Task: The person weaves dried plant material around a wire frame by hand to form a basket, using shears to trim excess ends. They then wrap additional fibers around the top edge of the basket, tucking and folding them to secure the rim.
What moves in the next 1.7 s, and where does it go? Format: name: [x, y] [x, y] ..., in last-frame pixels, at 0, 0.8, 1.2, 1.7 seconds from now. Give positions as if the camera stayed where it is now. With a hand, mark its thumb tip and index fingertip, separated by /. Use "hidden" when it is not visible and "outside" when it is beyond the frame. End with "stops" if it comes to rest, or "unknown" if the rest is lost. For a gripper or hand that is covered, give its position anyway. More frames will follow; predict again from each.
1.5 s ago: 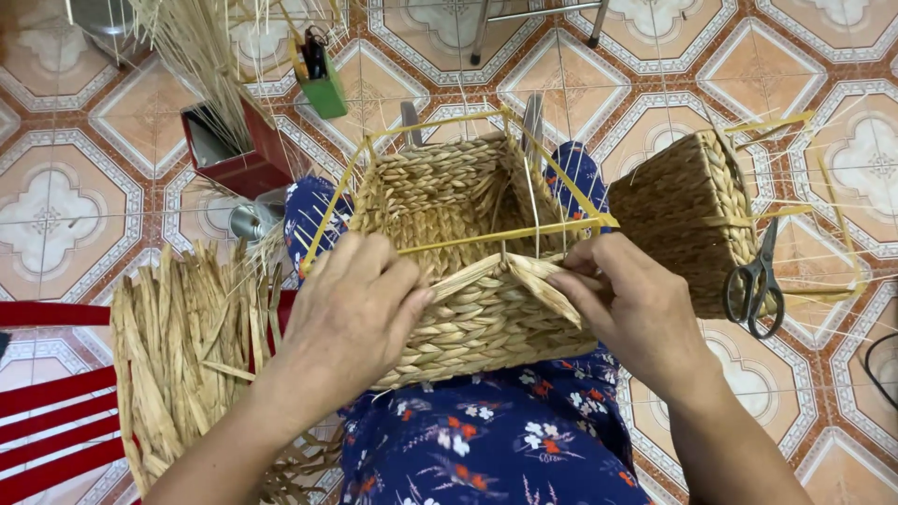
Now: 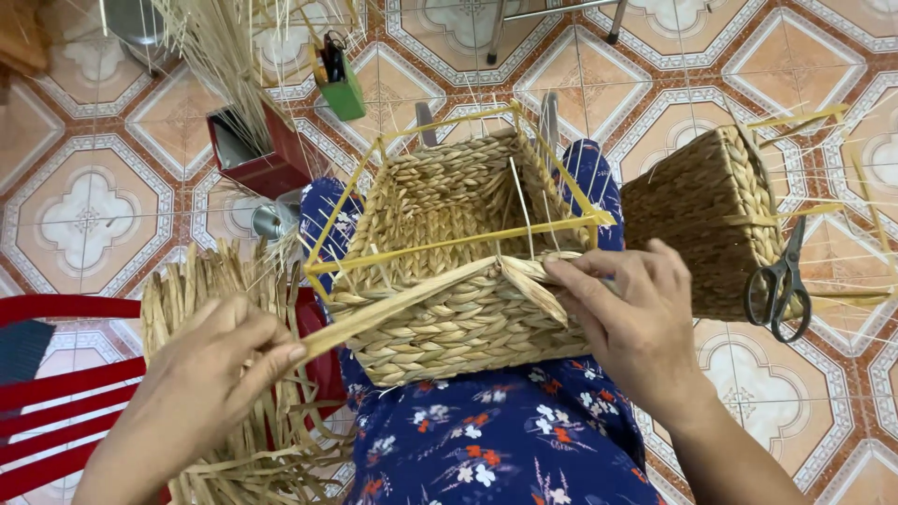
long dried fiber strand: [386, 309] [618, 363] [649, 355] [673, 288]
woven basket with yellow wire frame: [460, 252] [475, 240] stops
left hand: [303, 364]/[286, 357] [519, 306]/[549, 260] [521, 285]/[541, 269] [528, 279]/[539, 261]
right hand: [562, 297]/[551, 265] [561, 312]/[565, 293] [581, 300]/[575, 264] [575, 297]/[572, 284]

